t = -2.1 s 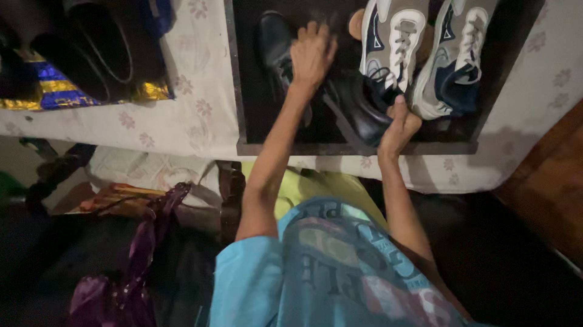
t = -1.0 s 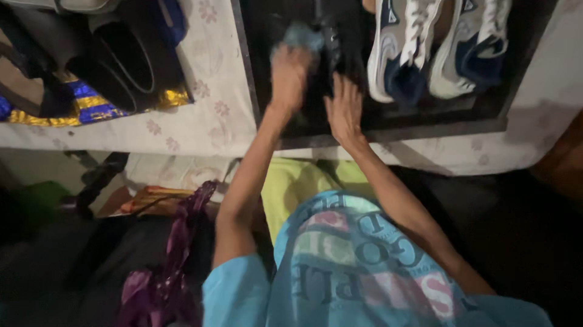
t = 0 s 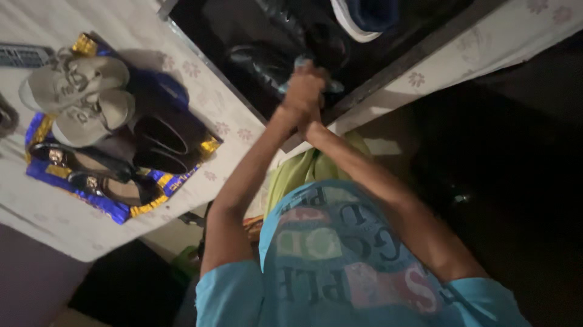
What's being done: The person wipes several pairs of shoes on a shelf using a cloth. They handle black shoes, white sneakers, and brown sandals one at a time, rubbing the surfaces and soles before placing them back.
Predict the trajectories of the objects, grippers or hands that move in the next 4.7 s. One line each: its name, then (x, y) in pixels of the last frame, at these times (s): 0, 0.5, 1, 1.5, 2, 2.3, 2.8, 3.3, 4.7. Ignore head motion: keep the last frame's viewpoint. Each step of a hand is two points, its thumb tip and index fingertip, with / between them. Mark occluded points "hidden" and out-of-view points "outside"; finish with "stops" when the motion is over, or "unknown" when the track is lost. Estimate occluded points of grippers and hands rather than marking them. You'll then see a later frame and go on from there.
blue cloth: (308, 74) (254, 46) (275, 67) (251, 55) (217, 44) (236, 51) (221, 45) (278, 68) outside
black lace-up shoe: (271, 71) (281, 76) (240, 75) (251, 96) (248, 95) (255, 96) (256, 92) (242, 80) (272, 68)
left hand: (309, 80)/(307, 79) (271, 60)/(268, 59) (293, 95)/(284, 73) (257, 64)/(246, 54) (242, 58)/(228, 50) (246, 61)/(238, 55) (242, 64)/(236, 56) (293, 89)/(289, 81) (239, 16)/outside
right hand: (298, 101)/(300, 95) (302, 102)/(299, 95) (294, 63)/(301, 73) (291, 63)/(303, 79) (292, 67)/(301, 79) (293, 64)/(304, 77) (296, 65)/(304, 76) (296, 59)/(304, 73) (312, 76)/(303, 62)

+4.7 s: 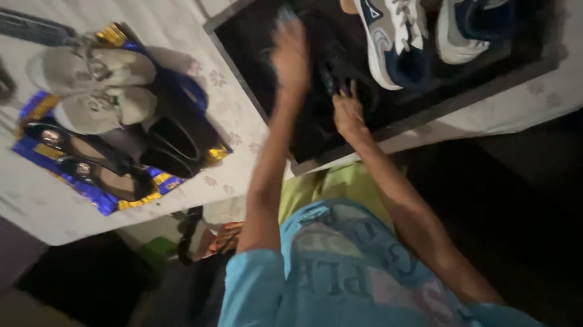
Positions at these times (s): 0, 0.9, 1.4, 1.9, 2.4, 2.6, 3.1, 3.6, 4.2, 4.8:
blue cloth: (286, 20) (345, 69) (315, 19) (248, 42) (291, 82) (276, 65) (275, 86) (304, 106) (277, 67) (289, 76)
black lace-up shoe: (312, 95) (295, 88) (290, 84) (293, 81) (300, 84) (311, 81) (295, 77) (292, 77) (291, 90) (294, 93)
black lace-up shoe: (332, 65) (327, 61) (338, 63) (324, 61) (336, 58) (341, 52) (330, 51) (326, 50) (324, 58) (332, 60)
left hand: (291, 44)/(290, 25) (369, 82)/(371, 76) (333, 43)/(334, 39) (264, 74)/(255, 54) (303, 102)/(290, 86) (285, 87)/(268, 77) (296, 99)/(277, 92) (318, 108)/(302, 101) (287, 83)/(277, 65) (294, 70)/(284, 52)
right hand: (340, 108)/(335, 94) (335, 108)/(331, 96) (333, 108)/(331, 98) (340, 109)/(341, 97) (346, 105)/(345, 91) (346, 102)/(351, 92) (328, 97)/(340, 91) (326, 94)/(334, 83) (336, 106)/(338, 92) (336, 108)/(337, 89)

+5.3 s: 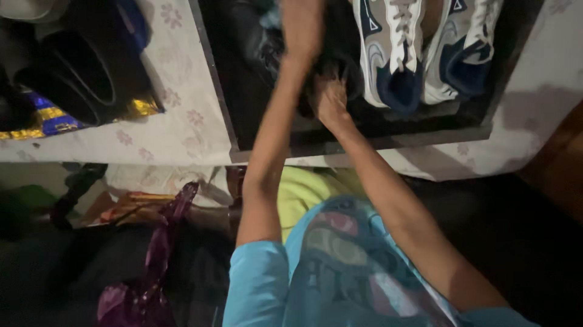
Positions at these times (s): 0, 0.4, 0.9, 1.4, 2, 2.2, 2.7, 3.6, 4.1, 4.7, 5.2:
blue cloth: (275, 18) (278, 5) (324, 52) outside (291, 44) outside (272, 34) (290, 85) (289, 53) (369, 16) outside
black lace-up shoe: (269, 53) (266, 49) (270, 55) (270, 48) (268, 49) (281, 57) (273, 51) (276, 45) (279, 30) stops
black lace-up shoe: (330, 47) (331, 44) (308, 24) (330, 43) (320, 34) (317, 33) (318, 30) (317, 28) (330, 37) (357, 61) (353, 51)
left hand: (319, 12)/outside (342, 31)/(343, 15) (349, 62)/(352, 56) (328, 10)/outside (294, 62)/(298, 47) (257, 22)/(256, 0) (280, 68)/(266, 32) (308, 98)/(294, 84) (305, 89)/(298, 70) (350, 35)/(350, 26) outside
right hand: (310, 94)/(317, 74) (309, 89)/(311, 70) (310, 88)/(314, 70) (313, 91)/(318, 77) (315, 92)/(319, 76) (314, 90)/(320, 81) (322, 79)/(324, 73) (313, 76)/(325, 69) (357, 77)/(364, 77) (408, 43)/(386, 65) (401, 52)/(384, 67)

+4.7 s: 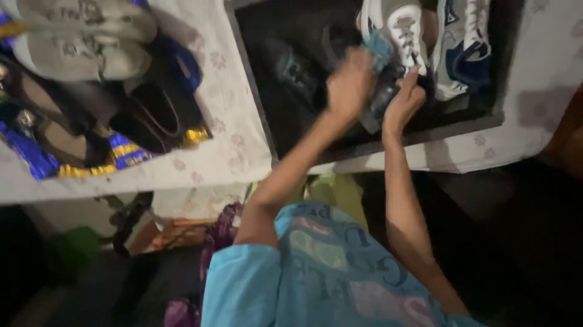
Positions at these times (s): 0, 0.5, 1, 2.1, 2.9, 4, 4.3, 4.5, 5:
blue cloth: (376, 50) (338, 24) (373, 54) (280, 52) (349, 72) (370, 107) (405, 81) (422, 151) (393, 103)
black lace-up shoe: (369, 89) (363, 83) (365, 78) (355, 40) (350, 42) stops
white, grey and navy sneaker: (399, 38) (399, 38) (399, 38) (399, 38) (410, 97) (354, 141) (342, 136) (344, 129) (343, 138)
white, grey and navy sneaker: (465, 44) (465, 44) (465, 44) (465, 44) (475, 90) (400, 109) (401, 116) (394, 105) (402, 122)
left hand: (360, 67)/(360, 59) (345, 32)/(342, 25) (372, 76)/(367, 59) (275, 60)/(269, 67) (350, 92)/(337, 82) (357, 126)/(365, 114) (389, 87)/(405, 69) (408, 142)/(424, 136) (369, 103)/(368, 98)
right hand: (414, 70)/(396, 89) (408, 77)/(394, 90) (412, 74)/(392, 90) (351, 91)/(357, 84) (443, 138)/(463, 125) (385, 161)/(392, 156) (375, 158)/(377, 157) (370, 154)/(371, 154) (365, 153)/(366, 150)

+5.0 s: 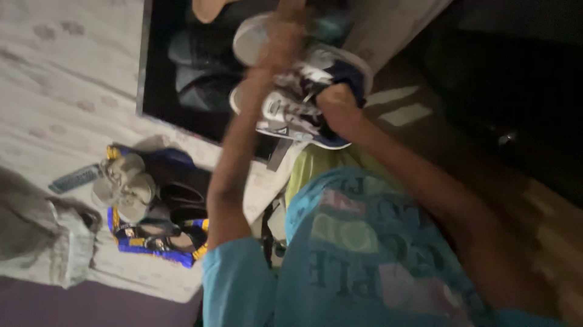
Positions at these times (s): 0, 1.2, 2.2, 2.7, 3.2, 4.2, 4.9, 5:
blue cloth: (323, 25) hidden (274, 48) (226, 84) (280, 98) (278, 98) outside outside
white, grey and navy sneaker: (290, 114) (295, 114) (303, 96) (299, 96) (301, 84) (306, 89) (285, 91) (285, 91)
white, grey and navy sneaker: (314, 59) (327, 57) (327, 41) (322, 44) (327, 30) (328, 37) outside outside
left hand: (302, 50)/(299, 47) (269, 32)/(264, 10) (272, 72)/(264, 51) (239, 88)/(229, 86) (308, 113)/(283, 107) (299, 110)/(275, 114) (396, 23)/(381, 1) outside
right hand: (320, 108)/(320, 104) (333, 104)/(335, 103) (339, 99)/(348, 92) (335, 98)/(347, 88) (344, 83)/(356, 66) (340, 91)/(351, 69) outside outside

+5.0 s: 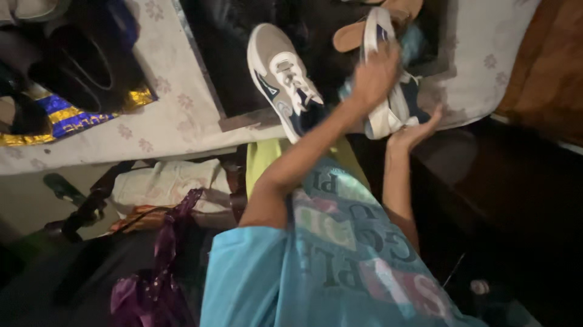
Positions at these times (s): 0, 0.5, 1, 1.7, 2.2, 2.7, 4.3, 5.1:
blue cloth: (401, 47) (336, 40) (400, 66) (387, 71) (345, 48) (368, 92) hidden (318, 61)
white, grey and navy sneaker: (287, 82) (287, 82) (287, 82) (287, 82) (287, 82) (287, 82) (287, 82) (294, 68)
white, grey and navy sneaker: (387, 77) (385, 80) (374, 62) (373, 71) (362, 50) (371, 41) (353, 62) (350, 55)
left hand: (393, 64)/(393, 41) outside (403, 74)/(407, 68) (392, 62)/(394, 53) (359, 63)/(367, 45) (378, 56)/(382, 52) unknown
right hand: (440, 108)/(435, 98) (445, 85)/(436, 88) (446, 81)/(433, 80) (432, 95)/(417, 105) (363, 95)/(368, 98) (351, 99)/(358, 100) (361, 93)/(369, 111) (332, 115)/(357, 88)

